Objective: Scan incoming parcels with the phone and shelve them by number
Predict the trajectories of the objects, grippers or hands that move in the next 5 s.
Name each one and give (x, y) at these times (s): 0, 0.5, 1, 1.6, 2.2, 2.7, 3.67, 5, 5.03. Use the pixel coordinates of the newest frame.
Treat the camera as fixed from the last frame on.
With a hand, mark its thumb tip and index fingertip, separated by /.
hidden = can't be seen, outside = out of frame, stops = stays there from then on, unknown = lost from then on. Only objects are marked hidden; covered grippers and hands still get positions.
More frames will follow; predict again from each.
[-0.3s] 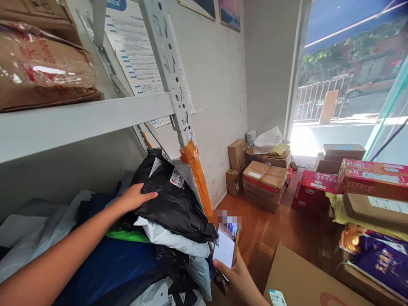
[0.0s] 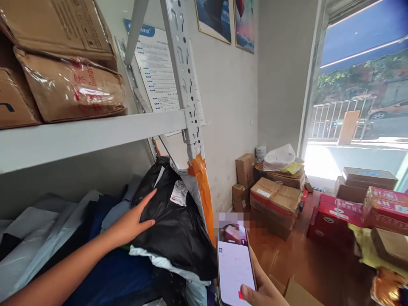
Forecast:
smartphone: (235, 263) (200, 239) (196, 232) (183, 220) (186, 220) (215, 239) hidden (215, 258) (215, 257)
black plastic mailer with label: (173, 218) (161, 213) (158, 214) (152, 207) (152, 207) (164, 213) (184, 202) (180, 200) (180, 200)
left hand: (153, 219)/(153, 189) (181, 201)/(185, 198) (180, 204)/(181, 195) (173, 203)/(173, 200) (171, 205)/(172, 204) (187, 284)/(198, 225) (171, 186)/(173, 188) unknown
right hand: (243, 287)/(233, 241) (212, 231)/(200, 218) (204, 221)/(194, 213) (192, 209)/(183, 201) (191, 220)/(183, 204) (236, 255)/(215, 219) unknown

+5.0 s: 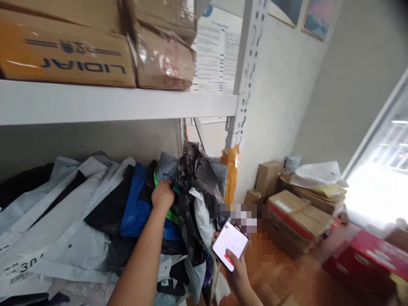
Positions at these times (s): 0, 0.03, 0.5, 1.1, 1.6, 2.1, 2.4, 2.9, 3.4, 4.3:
smartphone: (230, 244) (231, 243) (249, 252) (269, 284) (284, 290) (283, 290) (281, 289) (280, 286) (281, 286) (287, 290)
right hand: (228, 251)/(224, 230) (229, 250)/(224, 230) (253, 260)/(236, 244) (270, 287)/(265, 269) (287, 281)/(280, 274) (293, 292)/(280, 274) (297, 305)/(281, 274) (293, 304)/(277, 272) (295, 305)/(279, 270) (276, 266)/(283, 264)

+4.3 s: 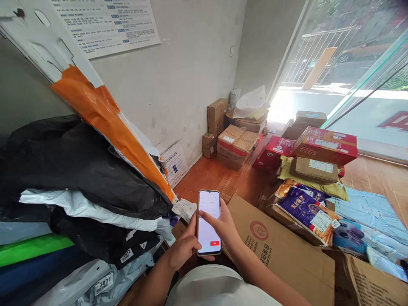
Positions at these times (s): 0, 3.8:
smartphone: (209, 223) (166, 258)
left hand: (199, 247)/(200, 206) (130, 236)/(133, 230)
right hand: (199, 211)/(209, 202) (168, 263)/(166, 249)

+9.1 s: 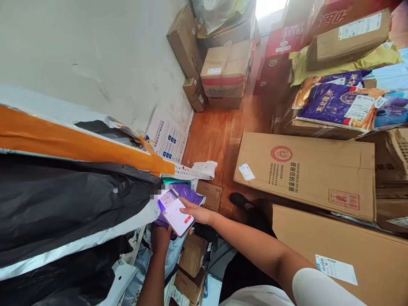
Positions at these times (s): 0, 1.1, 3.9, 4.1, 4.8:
smartphone: (175, 212) (178, 212) (210, 220) (197, 223) (187, 213)
purple plastic mailer: hidden (185, 196) (163, 222) stops
teal plastic mailer: (173, 181) (173, 181) (177, 195) (176, 197) (179, 194)
right hand: (177, 211)/(171, 203) (184, 220)/(175, 203) (214, 228)/(205, 209) (200, 223)/(192, 213) (188, 212)/(181, 204)

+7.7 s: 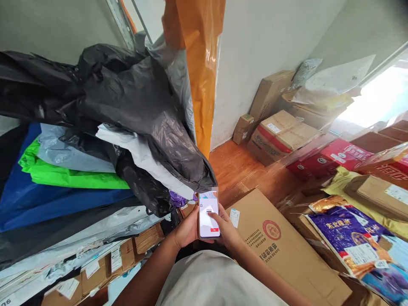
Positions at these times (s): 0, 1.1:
smartphone: (209, 214) (219, 215)
left hand: (200, 202)/(216, 208) (212, 224)/(217, 201)
right hand: (207, 213)/(208, 205) (226, 226)/(220, 204)

